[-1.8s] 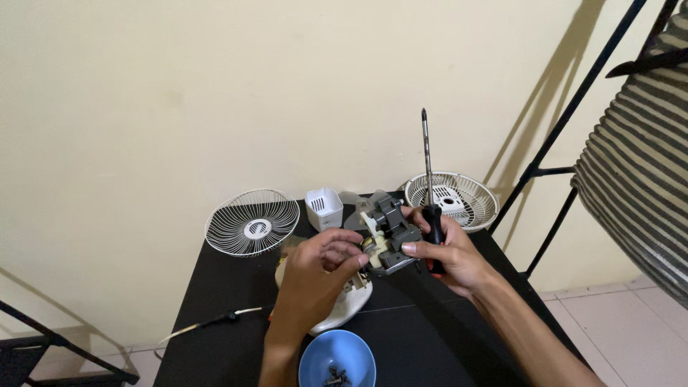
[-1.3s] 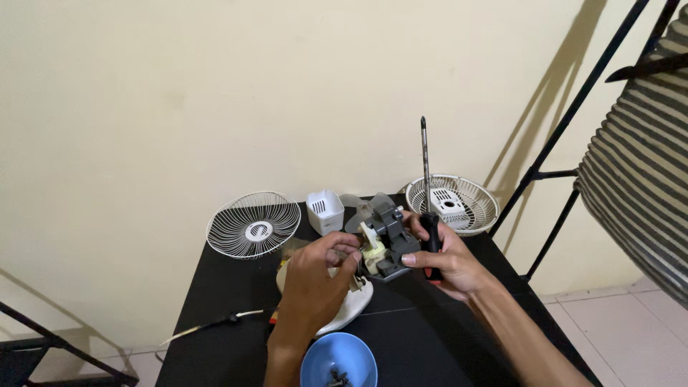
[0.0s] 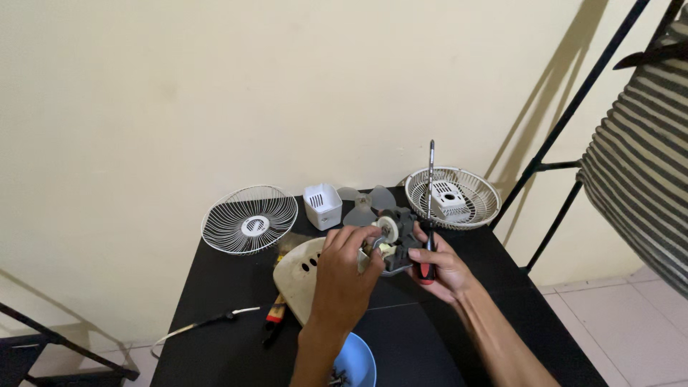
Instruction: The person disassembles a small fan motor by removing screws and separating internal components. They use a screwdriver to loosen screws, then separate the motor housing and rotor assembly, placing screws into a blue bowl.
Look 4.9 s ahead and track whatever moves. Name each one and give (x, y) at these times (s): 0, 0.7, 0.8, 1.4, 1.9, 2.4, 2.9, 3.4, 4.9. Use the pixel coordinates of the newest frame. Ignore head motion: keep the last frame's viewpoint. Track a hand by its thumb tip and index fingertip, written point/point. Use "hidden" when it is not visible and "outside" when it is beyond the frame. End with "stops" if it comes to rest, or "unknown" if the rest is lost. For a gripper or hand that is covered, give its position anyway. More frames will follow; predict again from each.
gray fan motor assembly: (396, 241) (391, 241) (393, 241) (390, 241) (388, 238) (387, 240) (382, 247) (377, 257) (368, 249)
cream plastic fan base: (304, 276) (306, 276) (307, 276) (307, 275) (309, 276) (306, 276) (344, 302) (341, 304) (335, 330)
left hand: (377, 252)/(377, 232) (391, 259)/(387, 236) (390, 259)/(387, 238) (386, 259)/(381, 238) (383, 259)/(380, 238) (383, 258)/(381, 241) (370, 269)/(368, 251) (374, 266)/(364, 240) (378, 259)/(368, 218)
right hand: (410, 252)/(416, 235) (401, 228)/(408, 241) (400, 230)/(410, 241) (399, 233)/(411, 239) (396, 241)/(411, 238) (394, 239)/(410, 240) (378, 253)/(409, 242) (387, 251)/(409, 243) (395, 235)/(400, 248)

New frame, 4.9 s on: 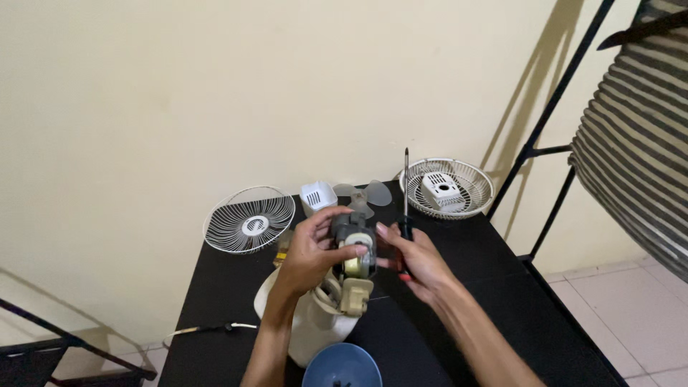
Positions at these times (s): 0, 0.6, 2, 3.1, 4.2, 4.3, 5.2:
gray fan motor assembly: (354, 243) (293, 232) (312, 251) (322, 251) stops
black and red screwdriver: (406, 224) (388, 338) (423, 308) (443, 338) stops
cream plastic fan base: (311, 320) (293, 382) stops
blue bowl: (342, 374) outside (394, 366) stops
left hand: (363, 252)/(354, 214) (314, 228)/(284, 207) (330, 251)/(307, 224) (331, 260)/(317, 224) (334, 261)/(318, 225) stops
right hand: (384, 229)/(390, 242) (373, 384)/(383, 356) (427, 312)/(443, 294) (406, 354)/(406, 353) (352, 272)/(355, 262) stops

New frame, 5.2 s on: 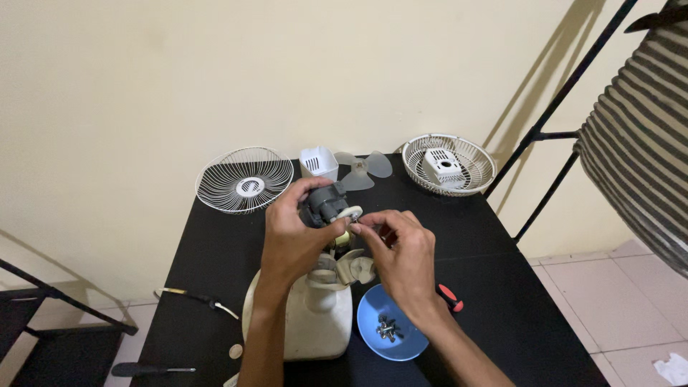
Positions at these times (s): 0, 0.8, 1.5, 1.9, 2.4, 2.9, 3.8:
right hand: (357, 229)/(364, 222) (359, 229)/(367, 225) (361, 231)/(367, 227) (361, 236)/(368, 228) (360, 234)/(371, 226) (353, 242)/(361, 240) (358, 240)/(358, 240)

